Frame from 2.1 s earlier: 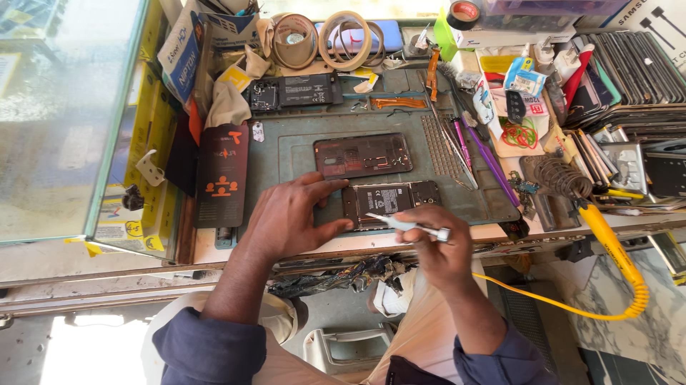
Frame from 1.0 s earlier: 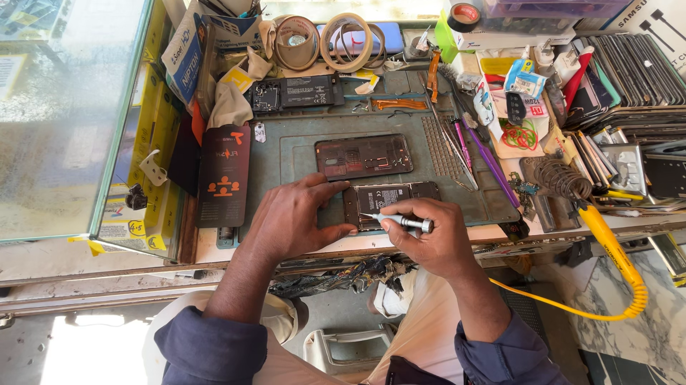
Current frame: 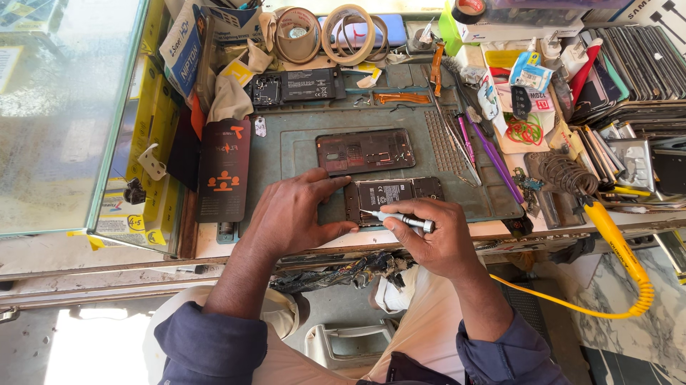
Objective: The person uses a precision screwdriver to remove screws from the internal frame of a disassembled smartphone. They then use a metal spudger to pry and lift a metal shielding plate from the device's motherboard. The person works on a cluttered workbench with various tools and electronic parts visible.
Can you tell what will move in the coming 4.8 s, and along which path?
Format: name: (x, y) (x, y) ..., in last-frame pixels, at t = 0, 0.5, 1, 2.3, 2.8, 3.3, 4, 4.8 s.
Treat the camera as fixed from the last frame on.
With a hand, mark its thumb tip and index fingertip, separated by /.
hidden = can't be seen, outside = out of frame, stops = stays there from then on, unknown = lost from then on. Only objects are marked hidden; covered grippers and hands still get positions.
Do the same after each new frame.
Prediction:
silver precision screwdriver: (399, 219) (413, 211) (412, 210) (417, 214) (419, 216) (418, 219) (456, 204) (505, 173)
small black speaker cover strip: (352, 204) (351, 196) (344, 187) (337, 179) (323, 159) (329, 151) (333, 151) hidden
left hand: (353, 231)/(345, 179) (357, 207)/(342, 180) (341, 195)/(336, 179) (315, 172)/(314, 172) (310, 160)/(305, 154) (327, 162)/(327, 156) (335, 171)/(329, 159) (346, 182)/(337, 164)
right hand: (387, 223)/(386, 208) (398, 213)/(399, 199) (399, 213)/(400, 197) (399, 215)/(402, 200) (399, 218)/(401, 202) (399, 219)/(402, 201) (440, 203)/(437, 190) (473, 176)/(482, 155)

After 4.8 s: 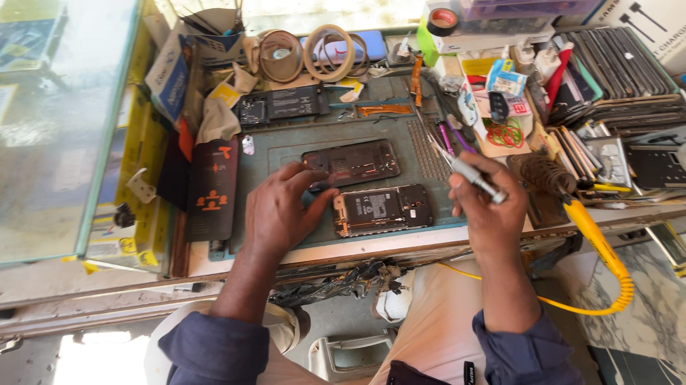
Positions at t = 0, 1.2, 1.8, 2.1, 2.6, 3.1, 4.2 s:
silver precision screwdriver: (473, 176) (471, 153) stops
thin metal spudger: (430, 138) (430, 138) (425, 129) (430, 155) (441, 214) (450, 229) (481, 190)
left hand: (334, 193)/(325, 177) (351, 225)/(339, 197) (356, 243)/(341, 200) (356, 244)/(344, 202) (376, 245)/(369, 201) (396, 270)/(388, 220) (391, 242)/(394, 195)
right hand: (457, 181)/(464, 160) (461, 155)/(463, 145) (419, 132)/(430, 127) (431, 124)/(440, 121) (421, 179)/(424, 171) (426, 199)/(423, 190) (454, 179)/(445, 167)

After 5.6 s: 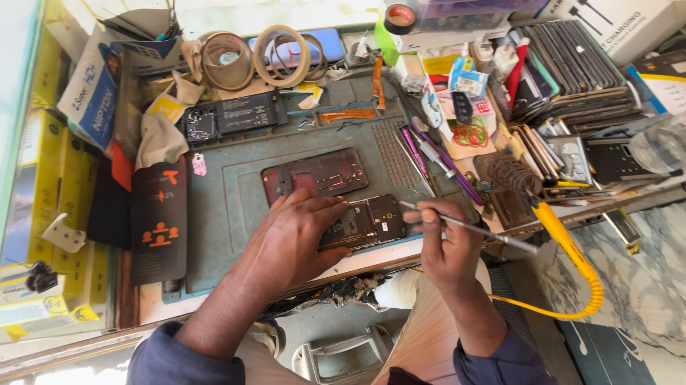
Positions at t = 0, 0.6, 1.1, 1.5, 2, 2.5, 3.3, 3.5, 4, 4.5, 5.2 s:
thin metal spudger: (467, 226) (443, 231) (450, 231) (449, 239) (448, 242) (436, 272) (421, 282) (408, 289) (421, 285) stops
opened smartphone with exposed battery: (354, 225) (338, 225) (323, 228) (326, 230) stops
left hand: (344, 256)/(342, 202) (329, 257)/(331, 204) (312, 259)/(319, 203) (348, 257)/(343, 198) (349, 252)/(342, 200) (350, 251)/(343, 199) stops
right hand: (425, 212)/(424, 205) (409, 214)/(400, 207) (408, 220)/(397, 210) (399, 240)/(394, 231) (393, 240)/(390, 232) (379, 251)/(389, 244) (371, 252)/(383, 250) (367, 261)/(379, 254) (377, 255)/(381, 250) (380, 260)/(385, 258) (379, 255)/(386, 251)

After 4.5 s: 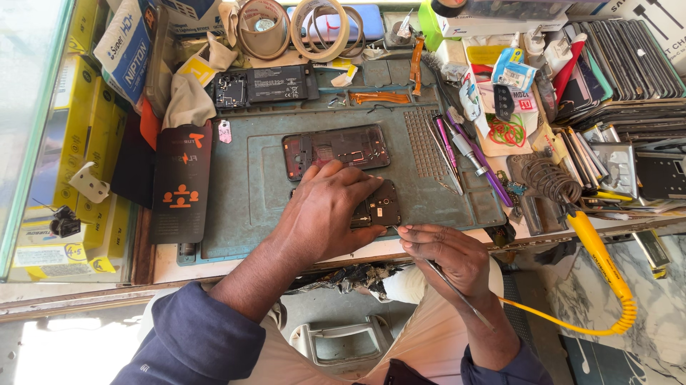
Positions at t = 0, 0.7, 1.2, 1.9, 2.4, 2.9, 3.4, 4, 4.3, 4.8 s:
thin metal spudger: (444, 278) (442, 279) (440, 279) (445, 281) (445, 279) (443, 278) (443, 280) (443, 279) (440, 277) (473, 254)
black motherboard shielding plate: (384, 204) (384, 204) (384, 204) (384, 204) (382, 205) (376, 188) (307, 145) (305, 146) (294, 151) (296, 151)
left hand: (377, 232)/(375, 181) (378, 231)/(377, 180) (382, 227)/(377, 178) (379, 235)/(377, 176) (379, 234)/(377, 176) (374, 218)/(375, 155) (314, 166)/(308, 107) (311, 168)/(311, 100) (295, 174)/(299, 103) (311, 175)/(307, 109)
right hand: (403, 248)/(409, 246) (402, 242)/(411, 239) (400, 244)/(415, 244) (403, 246)/(415, 243) (402, 242)/(415, 241) (401, 245)/(415, 240) (399, 242)/(416, 240) (400, 242)/(416, 239) (399, 242)/(415, 238) (425, 227)/(432, 216)

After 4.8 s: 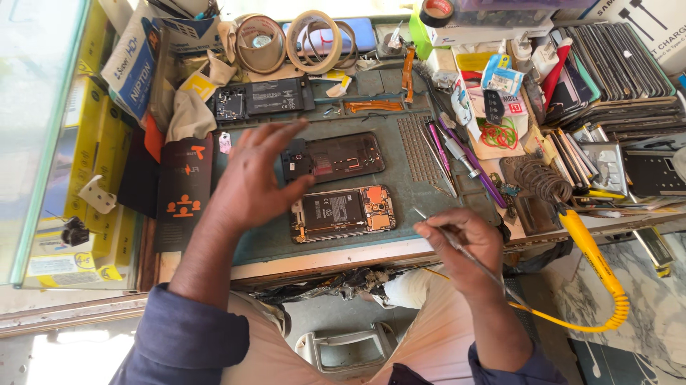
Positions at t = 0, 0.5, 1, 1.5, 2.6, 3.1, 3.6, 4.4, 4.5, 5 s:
thin metal spudger: (469, 256) (445, 201) (435, 155) (417, 163) (406, 160) (406, 161) (407, 160) (410, 161) (418, 158) (414, 163)
left hand: (308, 182)/(303, 119) (309, 203)/(298, 191) (320, 237)/(311, 209) (338, 245)/(336, 223) (339, 243)/(338, 222) stops
right hand: (422, 230)/(428, 220) (420, 192)/(422, 181) (416, 167)/(405, 173) (392, 183)/(383, 194) (383, 183)/(380, 194) (383, 187)/(378, 186) (384, 188)/(377, 184) (388, 184)/(380, 180) (394, 178)/(387, 177) (397, 179)/(389, 195)

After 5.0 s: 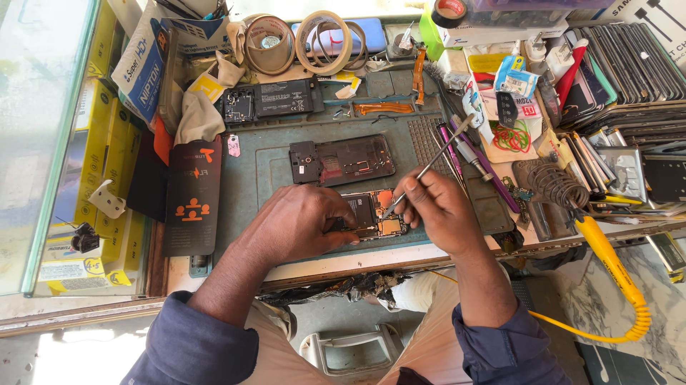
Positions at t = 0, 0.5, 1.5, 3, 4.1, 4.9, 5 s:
thin metal spudger: (428, 166) (422, 168) (422, 164) (417, 166) (449, 164) (425, 167) (417, 170)
left hand: (353, 242)/(351, 225) (336, 213)/(333, 207) (321, 194)/(322, 193) (345, 248)/(341, 218) (347, 246)/(337, 227) (328, 251)/(326, 195) (327, 254)/(326, 194)
right hand: (409, 182)/(400, 198) (402, 185)/(391, 199) (395, 190)/(393, 191) (393, 184)/(388, 196) (422, 179)/(414, 186) (384, 182)/(384, 181) (378, 182)/(381, 183)

